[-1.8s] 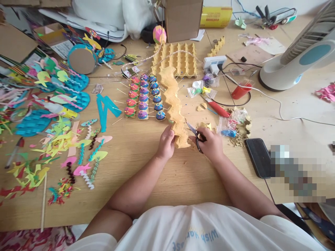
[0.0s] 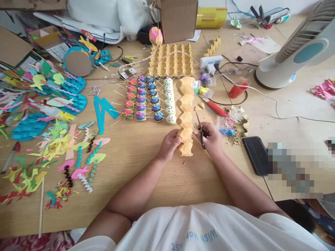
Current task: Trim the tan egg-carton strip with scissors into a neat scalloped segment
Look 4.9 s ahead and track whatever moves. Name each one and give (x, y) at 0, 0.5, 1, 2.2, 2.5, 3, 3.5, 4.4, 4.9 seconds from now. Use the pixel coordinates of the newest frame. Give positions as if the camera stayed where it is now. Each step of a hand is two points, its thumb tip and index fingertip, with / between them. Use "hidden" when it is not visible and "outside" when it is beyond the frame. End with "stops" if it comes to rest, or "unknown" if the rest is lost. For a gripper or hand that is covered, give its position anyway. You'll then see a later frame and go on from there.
tan egg-carton strip: (186, 119) (195, 128) (184, 130) (175, 130) (175, 130) (178, 136) (180, 138) (185, 140) (191, 144)
black-handled scissors: (202, 130) (210, 127) (201, 130) (193, 140) (194, 137) (196, 133) (196, 132) (205, 127) (206, 127)
left hand: (181, 138)/(185, 135) (189, 146)/(188, 142) (182, 135)/(182, 127) (169, 131)/(174, 124) (169, 132)/(174, 124) (170, 130)/(180, 130) (176, 131)/(183, 130) (183, 140)/(187, 130) (183, 138)/(187, 129)
right hand: (193, 131)/(198, 128) (202, 131)/(200, 125) (192, 135)/(194, 130) (184, 143)/(188, 145) (184, 142)/(190, 143) (188, 136)/(192, 132) (188, 134)/(193, 131) (195, 131)/(198, 128) (194, 133)/(198, 126)

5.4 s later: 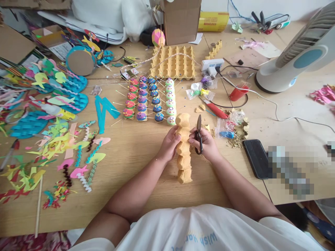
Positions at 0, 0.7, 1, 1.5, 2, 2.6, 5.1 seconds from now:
tan egg-carton strip: (183, 149) (181, 148) (182, 149) (182, 149) (182, 149) (180, 149) (172, 131)
black-handled scissors: (199, 134) (196, 135) (196, 133) (196, 132) (196, 132) (198, 132) (209, 127)
left hand: (181, 134)/(183, 126) (174, 131)/(181, 126) (176, 132)/(182, 126) (176, 133)/(182, 126) (175, 132)/(182, 125) (176, 133)/(184, 126) (175, 135)/(177, 126)
right hand: (187, 140)/(191, 133) (190, 136)/(192, 130) (191, 134)/(193, 130) (191, 133)/(194, 130) (191, 132)/(195, 131) (192, 132)/(196, 132) (205, 127)/(201, 125)

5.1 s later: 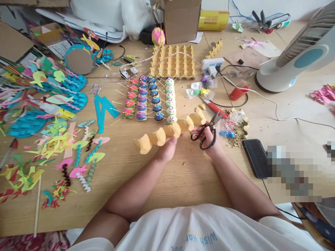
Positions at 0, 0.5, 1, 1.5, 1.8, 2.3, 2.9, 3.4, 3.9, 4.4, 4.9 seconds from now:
tan egg-carton strip: (172, 130) (167, 124) stops
black-handled scissors: (209, 127) (202, 132) (200, 133) stops
left hand: (174, 135)/(177, 126) (153, 121)/(169, 125) (149, 120)/(165, 127) stops
right hand: (205, 127)/(201, 125) (191, 138)/(196, 132) stops

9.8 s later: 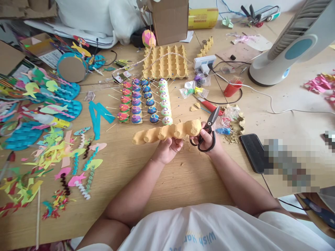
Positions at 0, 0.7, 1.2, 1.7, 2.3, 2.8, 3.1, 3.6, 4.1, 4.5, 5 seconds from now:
tan egg-carton strip: (167, 132) (154, 133) (154, 133) (154, 133) (154, 132) (152, 126) (152, 118) (144, 121) stops
black-handled scissors: (208, 128) (195, 132) (194, 132) (195, 132) (197, 131) (195, 131) (193, 136) (186, 138) stops
left hand: (170, 137)/(178, 131) (165, 134)/(163, 124) (167, 135)/(165, 125) (168, 136)/(166, 126) (166, 135)/(165, 123) (160, 129)/(165, 125) (160, 131)/(159, 121) (153, 130)/(149, 120) (151, 128)/(150, 119) (151, 128)/(149, 119) (148, 127)/(151, 122)
right hand: (200, 130)/(200, 129) (189, 136)/(189, 134) (191, 135)/(191, 141) (189, 137)/(192, 140) (192, 133)/(191, 137) (191, 134)/(191, 137) (185, 139)/(187, 139) (180, 141)/(184, 136) (183, 140)/(184, 135) stops

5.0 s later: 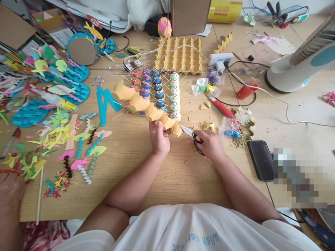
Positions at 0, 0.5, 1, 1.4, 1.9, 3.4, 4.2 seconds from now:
tan egg-carton strip: (152, 112) (152, 111) (153, 112) (152, 112) (152, 113) (153, 114) (171, 113)
left hand: (158, 121)/(160, 115) (159, 121)/(159, 115) (161, 122)/(159, 114) (167, 127)/(159, 115) (168, 128)/(157, 114) (170, 131)/(157, 115) (174, 130)/(174, 117)

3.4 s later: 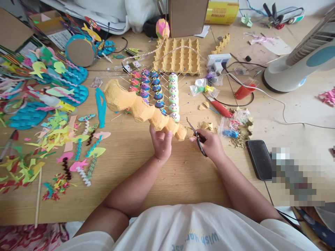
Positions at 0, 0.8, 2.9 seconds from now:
tan egg-carton strip: (152, 115) (170, 114) (171, 117)
left hand: (169, 131)/(156, 116) (173, 131)/(173, 118) (166, 123)/(176, 121)

